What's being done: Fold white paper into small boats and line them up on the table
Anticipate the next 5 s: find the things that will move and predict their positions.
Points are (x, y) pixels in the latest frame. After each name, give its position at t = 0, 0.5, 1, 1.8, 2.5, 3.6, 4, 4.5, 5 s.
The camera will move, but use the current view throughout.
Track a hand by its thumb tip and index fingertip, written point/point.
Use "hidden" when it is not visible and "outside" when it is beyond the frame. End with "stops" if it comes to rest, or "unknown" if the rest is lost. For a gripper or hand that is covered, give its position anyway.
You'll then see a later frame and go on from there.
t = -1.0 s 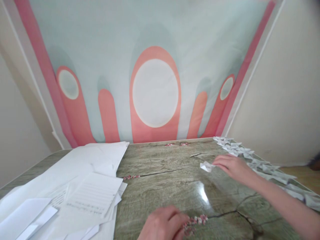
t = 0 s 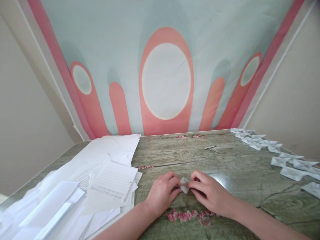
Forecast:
left hand: (180, 191)/(181, 190) (178, 188)/(179, 189) (183, 192)/(185, 189) (183, 188)/(184, 191) (182, 188)/(184, 190) (181, 185)/(182, 188) (180, 187)/(181, 189) (180, 186)/(181, 181) (175, 182)/(177, 180)
right hand: (196, 191)/(188, 190) (190, 193)/(189, 190) (189, 190)/(188, 192) (189, 188)/(186, 191) (189, 188)/(187, 192) (190, 185)/(189, 187) (190, 186)/(189, 189) (190, 185)/(188, 183) (193, 179)/(191, 181)

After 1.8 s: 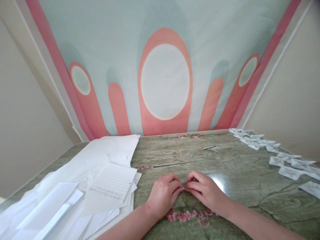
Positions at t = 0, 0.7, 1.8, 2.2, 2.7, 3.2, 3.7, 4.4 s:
left hand: (182, 189)/(183, 191) (181, 189)/(183, 190) (180, 186)/(181, 188) (179, 188)/(181, 189) (179, 186)/(180, 181) (174, 182)/(176, 181) (174, 182)/(175, 183) (174, 180)/(179, 181)
right hand: (188, 188)/(186, 191) (188, 188)/(186, 192) (189, 185)/(188, 187) (189, 186)/(188, 189) (190, 185)/(188, 184) (192, 180)/(190, 181) stops

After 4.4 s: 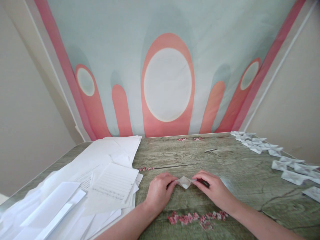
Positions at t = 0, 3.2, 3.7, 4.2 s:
right hand: (195, 182)/(193, 183) (262, 142)/(261, 138) (248, 139)/(248, 142) (242, 148)/(239, 146)

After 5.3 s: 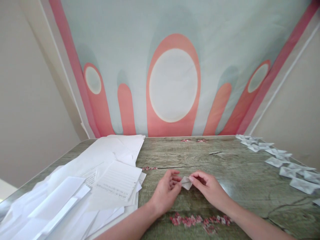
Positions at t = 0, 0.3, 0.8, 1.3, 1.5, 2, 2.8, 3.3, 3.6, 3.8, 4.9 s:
left hand: (181, 185)/(179, 175) (181, 183)/(179, 174) (181, 183)/(179, 176) (177, 185)/(186, 189) (182, 190)/(187, 189) (182, 191)/(185, 193) (182, 193)/(186, 194) (182, 191)/(186, 194) (181, 190)/(185, 192) (182, 191)/(185, 193) (187, 195)/(190, 193)
right hand: (191, 178)/(189, 182) (190, 179)/(189, 183) (193, 189)/(187, 188) (191, 187)/(189, 189) (191, 188)/(189, 190) (189, 189)/(187, 191) (190, 189)/(189, 194) (189, 190)/(189, 194) (189, 188)/(189, 191) (190, 189)/(189, 192) (192, 185)/(187, 186)

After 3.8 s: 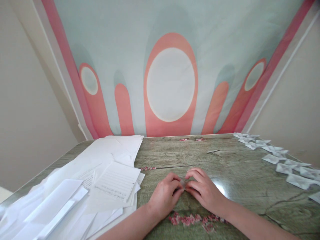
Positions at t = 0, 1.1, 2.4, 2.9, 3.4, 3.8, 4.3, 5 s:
small white paper boat: (183, 183) (186, 188) (183, 196) (181, 195) (181, 190) (185, 183) stops
left hand: (181, 190)/(184, 193) (186, 195)/(188, 193) (178, 190)/(182, 193) (176, 189)/(183, 187) (178, 179)/(180, 179) (179, 184)/(180, 183) (177, 183)/(180, 183) (176, 183)/(178, 185)
right hand: (188, 188)/(188, 191) (190, 184)/(186, 186) (189, 190)/(185, 192) (186, 188)/(186, 193) (188, 184)/(187, 189) (191, 178)/(191, 183) (194, 180)/(194, 184) (194, 181)/(196, 187)

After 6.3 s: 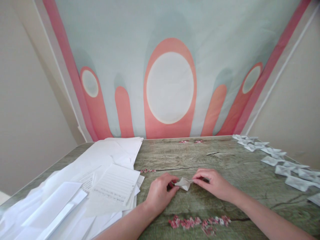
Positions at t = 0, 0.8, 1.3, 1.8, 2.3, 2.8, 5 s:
small white paper boat: (184, 183) (184, 179) (206, 159) (273, 152) (274, 152) hidden hidden
left hand: (177, 188)/(180, 183) (176, 186)/(179, 183) (175, 186)/(178, 182) (174, 185)/(179, 183) (174, 184)/(179, 182) (173, 184)/(179, 182) (140, 203)/(141, 186)
right hand: (194, 180)/(193, 184) (195, 177)/(194, 180) (219, 156)/(217, 158) (266, 146)/(267, 149) (268, 147)/(268, 151) unknown

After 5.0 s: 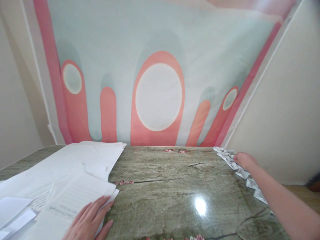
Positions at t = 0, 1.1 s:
small white paper boat: (233, 159) (162, 215)
left hand: (108, 226)/(114, 203) (155, 215)/(159, 212)
right hand: (233, 156)/(233, 153) (173, 219)/(168, 217)

